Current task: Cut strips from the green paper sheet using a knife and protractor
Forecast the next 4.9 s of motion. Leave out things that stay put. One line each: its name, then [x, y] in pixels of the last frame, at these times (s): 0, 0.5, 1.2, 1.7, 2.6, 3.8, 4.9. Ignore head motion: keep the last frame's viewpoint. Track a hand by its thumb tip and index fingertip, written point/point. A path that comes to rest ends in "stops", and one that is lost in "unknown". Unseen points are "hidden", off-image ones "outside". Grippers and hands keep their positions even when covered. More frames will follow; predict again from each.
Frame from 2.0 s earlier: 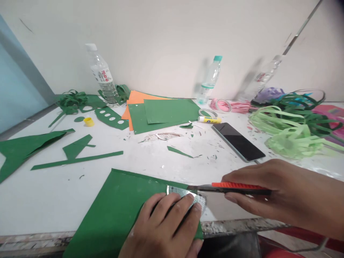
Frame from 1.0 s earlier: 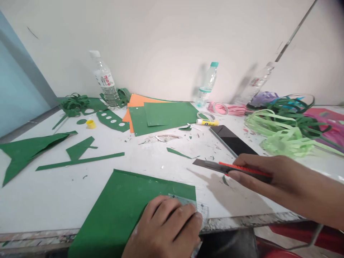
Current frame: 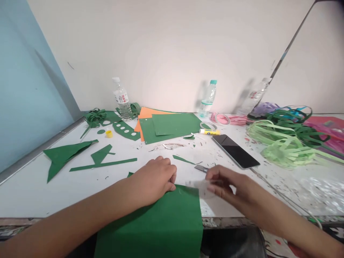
large green paper sheet: [153, 222] [168, 201] [185, 199] [182, 197] [182, 196] [179, 190] [192, 183]
clear plastic protractor: [207, 186] [209, 172] [211, 155] stops
long green paper strip: hidden hidden hidden hidden [152, 168] [152, 156] [118, 121]
left hand: [172, 186]/[171, 186] [161, 157]/[153, 161] [158, 162]/[157, 167] [158, 163]/[155, 168] [157, 158]/[155, 169] [154, 153]/[152, 158] [122, 120]/[122, 126]
right hand: [208, 183]/[210, 186] [176, 155]/[183, 165] [164, 176]/[172, 179] [159, 171]/[177, 174] [160, 169]/[177, 173] [168, 149]/[176, 161] [179, 135]/[186, 144]

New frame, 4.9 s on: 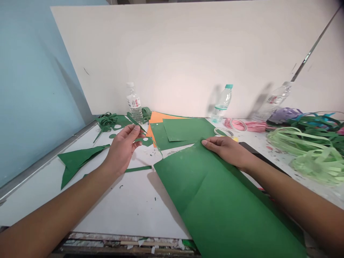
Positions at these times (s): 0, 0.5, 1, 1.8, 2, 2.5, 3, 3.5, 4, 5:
large green paper sheet: [223, 201] [223, 200] [224, 201] [233, 210] [235, 211] [223, 218] stops
long green paper strip: [138, 127] [157, 148] [164, 163] [145, 170] [131, 173] [142, 189] [142, 189] [145, 190] [172, 191] [172, 194]
left hand: [142, 126]/[140, 131] [156, 141]/[161, 145] [161, 173]/[138, 182] [143, 174]/[134, 178] [124, 181]/[118, 181] [146, 169]/[138, 171] [168, 167]/[160, 164] [170, 161]/[171, 157] [185, 153]/[177, 154] [189, 157]/[185, 160]
right hand: [200, 142]/[207, 153] [206, 136]/[216, 148] [207, 134]/[217, 147] [199, 150]/[207, 160] [199, 153]/[208, 163] [190, 162]/[185, 160] [193, 161]/[188, 163] [194, 162]/[188, 165] [191, 161]/[188, 163] [187, 165]/[188, 168]

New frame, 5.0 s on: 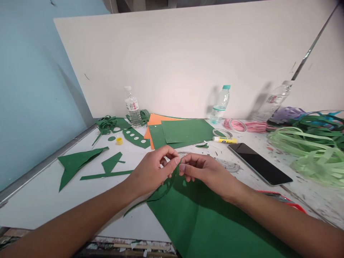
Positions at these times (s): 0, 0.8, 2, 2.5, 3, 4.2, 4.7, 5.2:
long green paper strip: [159, 196] [156, 196] [156, 197] [159, 203] [159, 203] [159, 212] stops
left hand: [181, 159]/[178, 162] [179, 155]/[176, 163] [181, 159]/[177, 168] [181, 156]/[177, 166] [181, 157]/[177, 168] [180, 162]/[179, 167] [180, 162]/[179, 167] [177, 166]/[177, 169]
right hand: [179, 167]/[181, 170] [184, 158]/[184, 157] [181, 167]/[181, 170] [181, 165]/[181, 169] [182, 163]/[183, 166] [182, 166]/[182, 170] stops

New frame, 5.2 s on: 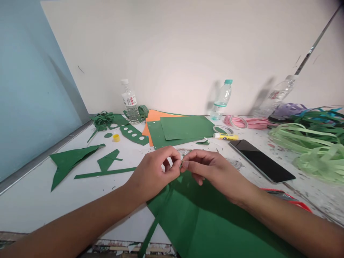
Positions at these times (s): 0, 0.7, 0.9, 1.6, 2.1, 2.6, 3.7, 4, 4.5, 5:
long green paper strip: [160, 214] [162, 211] [161, 211] [195, 206] [186, 202] [179, 206] [182, 199] stops
left hand: [177, 164]/[178, 168] [180, 158]/[180, 165] [179, 156]/[177, 165] [179, 158]/[177, 165] [180, 159]/[177, 166] [179, 167]/[175, 172] [177, 160]/[173, 167] [178, 162]/[174, 168] [180, 168]/[174, 173] [181, 166]/[173, 172]
right hand: [183, 163]/[183, 169] [184, 159]/[184, 163] [184, 162]/[183, 165] [184, 158]/[184, 161] [182, 164]/[184, 170] [182, 168]/[183, 175] [195, 142]/[196, 148] [181, 167]/[182, 172] [184, 169]/[185, 174] [187, 159]/[189, 166]

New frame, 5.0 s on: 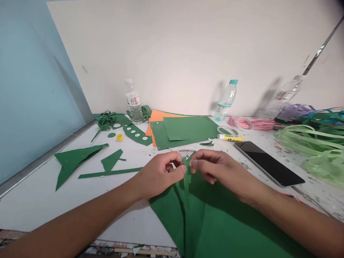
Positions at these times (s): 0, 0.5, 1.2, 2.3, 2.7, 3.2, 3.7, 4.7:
long green paper strip: [187, 201] [188, 191] [186, 184] [187, 180] [189, 183] [184, 176] [185, 173] [162, 160]
left hand: [186, 167]/[178, 173] [181, 155]/[175, 163] [185, 161]/[179, 166] [186, 159]/[178, 168] [185, 160]/[180, 170] [183, 156]/[174, 166] [185, 162]/[179, 170] [170, 154]/[166, 155]
right hand: [193, 160]/[194, 167] [185, 180]/[190, 182] [189, 174]/[189, 179] [198, 147]/[199, 149] [185, 175]/[189, 180] [185, 180]/[188, 183] [196, 172]/[193, 176] [189, 162]/[191, 172]

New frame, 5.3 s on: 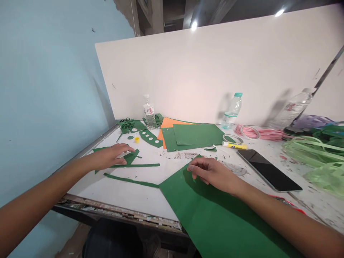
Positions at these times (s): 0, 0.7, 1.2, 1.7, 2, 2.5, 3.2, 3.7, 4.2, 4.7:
large green paper sheet: [223, 214] [223, 214] [223, 214] [223, 215] [222, 215] [216, 210] [176, 205] [177, 205] [192, 208] [169, 209]
long green paper strip: [131, 181] [131, 181] [131, 181] [131, 181] [131, 181] [145, 169] hidden hidden [119, 164] [119, 164]
small green paper cutout: [131, 156] [135, 143] [141, 125] stops
left hand: [128, 161]/[134, 153] [137, 143]/[137, 143] [140, 160]/[137, 161] [141, 162]/[138, 163] [139, 162]/[136, 162] [145, 166]/[143, 166] [177, 164]/[168, 166] [148, 118]/[159, 133] [179, 160]/[168, 178] [181, 177]/[167, 178]
right hand: [188, 166]/[190, 175] [188, 169]/[191, 176] [189, 167]/[191, 175] [202, 161]/[206, 161] [203, 159]/[206, 159] [202, 149]/[205, 152] [193, 161]/[194, 165] [204, 168]/[203, 168] [190, 163]/[191, 164] [185, 170]/[185, 169]

